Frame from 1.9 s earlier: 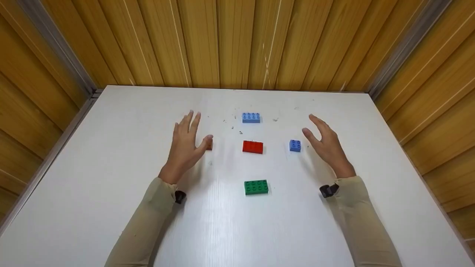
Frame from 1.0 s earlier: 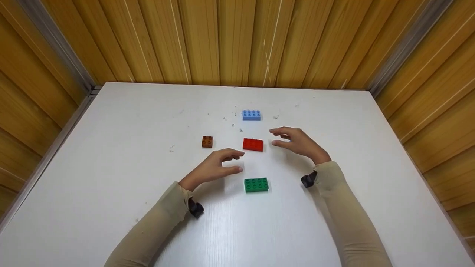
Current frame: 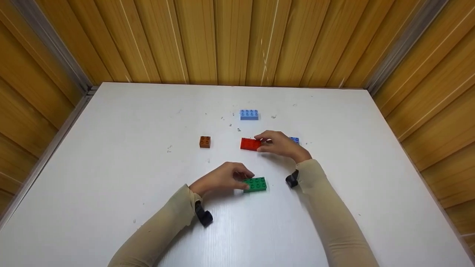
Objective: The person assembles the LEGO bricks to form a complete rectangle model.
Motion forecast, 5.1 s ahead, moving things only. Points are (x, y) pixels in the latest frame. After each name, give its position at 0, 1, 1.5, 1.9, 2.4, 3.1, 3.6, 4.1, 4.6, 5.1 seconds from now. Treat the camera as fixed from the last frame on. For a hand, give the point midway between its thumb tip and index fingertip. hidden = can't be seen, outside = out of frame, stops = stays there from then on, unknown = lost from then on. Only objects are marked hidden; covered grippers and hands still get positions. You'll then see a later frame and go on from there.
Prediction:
green 2x4 LEGO brick: (255, 185) (250, 183) (247, 182) (244, 179) (241, 177) (239, 173) (239, 172) (240, 170) stops
red 2x4 LEGO brick: (251, 145) (254, 147) (255, 150) (256, 153) (259, 157) (262, 161) (263, 163) (263, 165) stops
left hand: (255, 185) (251, 185) (247, 183) (244, 181) (241, 178) (240, 175) (239, 173) (240, 171) stops
right hand: (260, 147) (262, 150) (264, 153) (265, 156) (268, 160) (270, 165) (272, 167) (273, 169) stops

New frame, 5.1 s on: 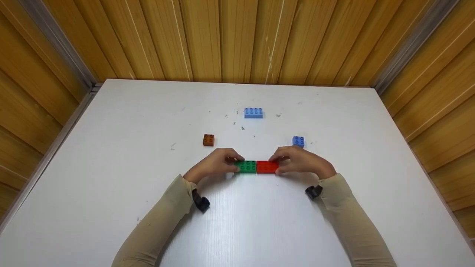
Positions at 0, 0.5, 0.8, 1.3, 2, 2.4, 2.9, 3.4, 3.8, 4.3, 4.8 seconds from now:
right hand: (277, 171) (277, 171) (276, 171) (276, 171) (277, 171) (273, 163) (270, 141) (266, 128) (264, 121) (259, 116) (256, 117)

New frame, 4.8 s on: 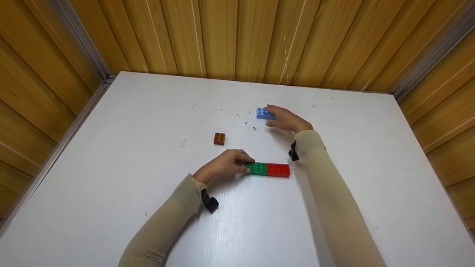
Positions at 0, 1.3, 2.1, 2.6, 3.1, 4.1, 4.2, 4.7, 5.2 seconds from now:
light blue 2x4 LEGO brick: (266, 113) (270, 125) (271, 131) (271, 134) (272, 138) (271, 147) (271, 148) (270, 153) (270, 158)
right hand: (269, 118) (274, 127) (275, 133) (276, 136) (276, 140) (275, 151) (275, 152) (274, 157) (273, 162)

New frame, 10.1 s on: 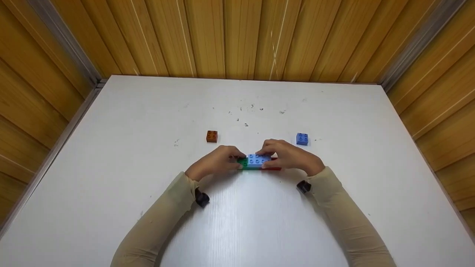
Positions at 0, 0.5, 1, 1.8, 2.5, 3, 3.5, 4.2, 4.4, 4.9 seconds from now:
brown 2x2 LEGO brick: (212, 136) (212, 136) (212, 136) (212, 136) (212, 138) (213, 140) (213, 141) (221, 144) (224, 145) (229, 148)
left hand: (247, 164) (244, 159) (237, 152) (222, 141) (218, 141) (218, 145) (219, 146) (226, 148) (229, 149) (234, 152)

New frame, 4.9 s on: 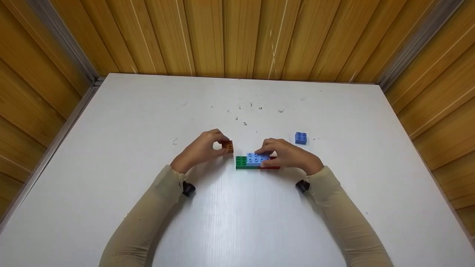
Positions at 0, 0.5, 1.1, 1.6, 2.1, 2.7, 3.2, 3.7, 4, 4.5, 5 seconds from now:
brown 2x2 LEGO brick: (228, 147) (233, 149) (237, 153) (239, 154) (240, 156) stops
left hand: (233, 150) (238, 153) (243, 156) (245, 158) (246, 160) stops

